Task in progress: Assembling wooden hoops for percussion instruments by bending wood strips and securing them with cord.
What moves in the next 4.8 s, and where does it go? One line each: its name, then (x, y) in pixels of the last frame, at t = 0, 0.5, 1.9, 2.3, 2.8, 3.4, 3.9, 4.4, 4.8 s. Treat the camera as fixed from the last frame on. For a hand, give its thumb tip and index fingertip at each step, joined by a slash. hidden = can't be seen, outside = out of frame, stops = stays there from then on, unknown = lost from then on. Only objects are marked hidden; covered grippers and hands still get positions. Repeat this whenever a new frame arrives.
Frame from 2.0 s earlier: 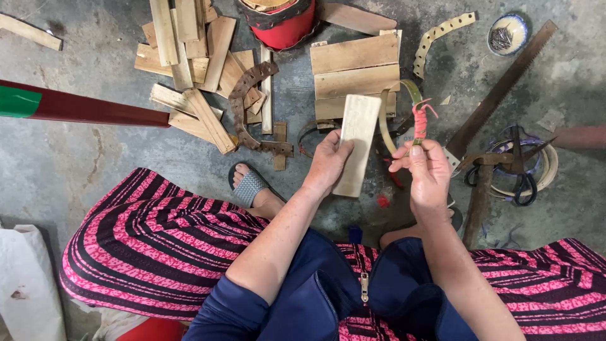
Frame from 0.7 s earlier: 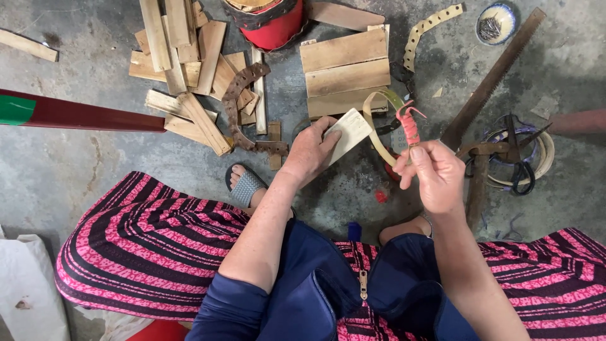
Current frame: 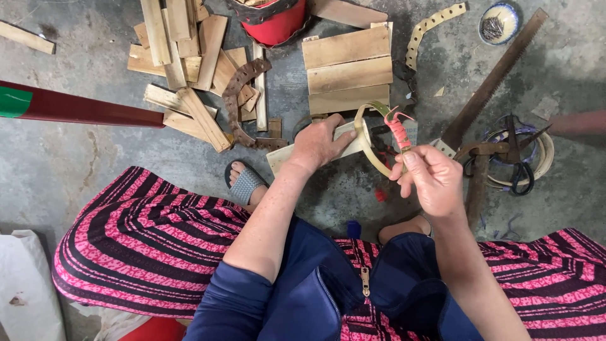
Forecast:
pale wooden slat: (320, 147) (315, 148) (371, 92) (368, 92) (366, 96) (370, 92) (373, 48) (356, 40) (355, 37)
bamboo hoop tied with red cord: (383, 139) (372, 156) (395, 151) (390, 148) (393, 148) (396, 133) (389, 84) (379, 77) (372, 76)
left hand: (352, 132)/(342, 127) (359, 138)/(344, 132) (377, 143)/(361, 124) (380, 146)/(362, 126) (382, 147)/(369, 133) (385, 138)/(377, 134) (382, 95)/(372, 93) (358, 84)/(356, 81) (356, 82)/(342, 73)
right hand: (407, 154)/(399, 160) (412, 151)/(398, 154) (398, 129)/(409, 143) (397, 138)/(394, 149) (393, 134)/(393, 155) (394, 130)/(391, 133) (389, 87)/(387, 90) (373, 92)/(369, 79) (374, 95)/(368, 87)

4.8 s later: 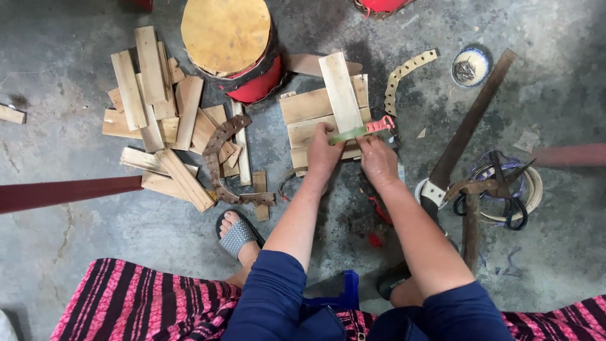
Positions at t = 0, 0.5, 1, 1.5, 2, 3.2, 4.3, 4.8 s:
bamboo hoop tied with red cord: (361, 131) (362, 128) (355, 132) (353, 132) (344, 138) (345, 146) (348, 141) (348, 141)
small bowl of nails: (470, 67) (470, 67) (470, 67) (470, 67) (470, 67) (465, 72) (462, 82) (462, 82)
left hand: (346, 139)/(331, 130) (348, 158)/(352, 140) (347, 162)/(351, 139) (348, 161)/(352, 139) (346, 163)/(350, 142) (353, 164)/(359, 136) stops
right hand: (364, 147)/(358, 139) (362, 151)/(356, 139) (361, 153)/(354, 139) (360, 152)/(354, 137) (377, 157)/(375, 152) (461, 81)/(461, 77) (481, 104)/(483, 102) (441, 124)/(461, 112)

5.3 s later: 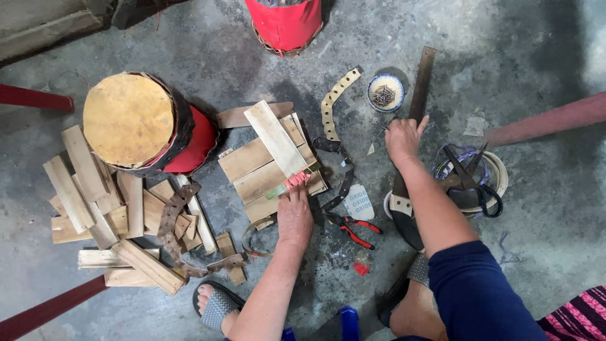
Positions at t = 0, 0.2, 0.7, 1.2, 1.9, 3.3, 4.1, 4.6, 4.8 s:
long hand saw: (407, 159) (407, 159) (407, 159) (407, 159) (412, 154) (436, 144) stops
right hand: (387, 131)/(393, 130) (395, 107)/(398, 110) (404, 95)/(401, 90) (389, 110)/(393, 111) (408, 157)/(419, 165) (412, 130)/(414, 114) (395, 134)/(400, 135) (396, 109)/(395, 111) (394, 89)/(396, 89)

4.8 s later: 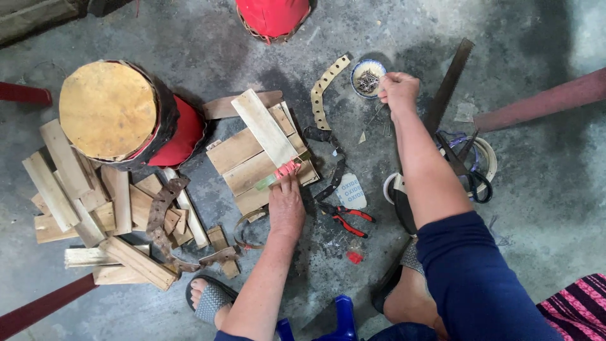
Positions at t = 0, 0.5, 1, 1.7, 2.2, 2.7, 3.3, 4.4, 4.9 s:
right hand: (383, 77)/(386, 77) (383, 127)/(397, 127) (387, 138)/(391, 138) (389, 136)/(392, 138) (387, 103)/(387, 99) (379, 119)/(382, 122) (395, 101)/(395, 101) (381, 117)/(382, 118) (397, 126)/(389, 120)

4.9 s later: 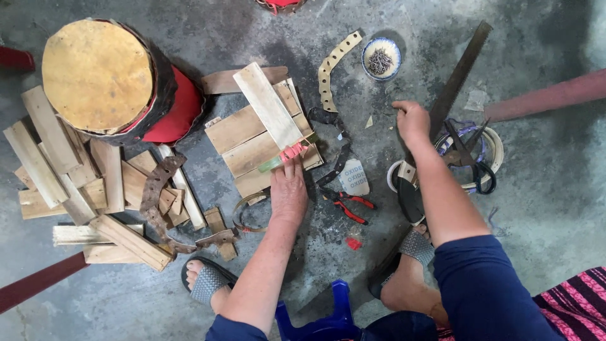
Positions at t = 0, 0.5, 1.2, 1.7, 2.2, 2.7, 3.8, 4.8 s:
bamboo hoop tied with red cord: (287, 155) (288, 156) (289, 154) (291, 151) (289, 148) (294, 147) (291, 141) (291, 146)
left hand: (297, 180)/(296, 151) (298, 180)/(298, 150) (298, 179)/(297, 151) (300, 176)/(298, 150) (298, 178)/(293, 152) (299, 175)/(295, 150) (296, 169)/(297, 158) (291, 152)/(288, 149)
right hand: (401, 113)/(393, 106) (396, 116)/(399, 116) (397, 115)/(401, 118) (395, 80)/(390, 77) (305, 163)/(302, 162) (293, 146)/(299, 149) (295, 148)/(297, 147) (297, 149)/(300, 149)

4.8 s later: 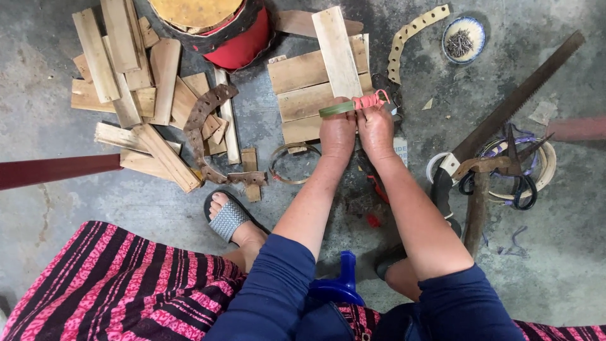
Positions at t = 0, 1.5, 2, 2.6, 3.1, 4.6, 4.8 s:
rusty claw hammer: (480, 196) (480, 196) (480, 196) (480, 196) (480, 196) (484, 193) (490, 187)
left hand: (353, 108)/(350, 105) (354, 111)/(350, 115) (359, 116)/(357, 115) (359, 115)/(354, 111) (355, 112)/(352, 111) (365, 110)/(355, 114) (361, 109)/(352, 117)
right hand: (355, 110)/(358, 111) (379, 181)/(387, 174) (406, 176)/(411, 174) (382, 121)/(380, 115) (393, 102)/(387, 92) (475, 190)/(498, 182) (482, 185)/(502, 180)

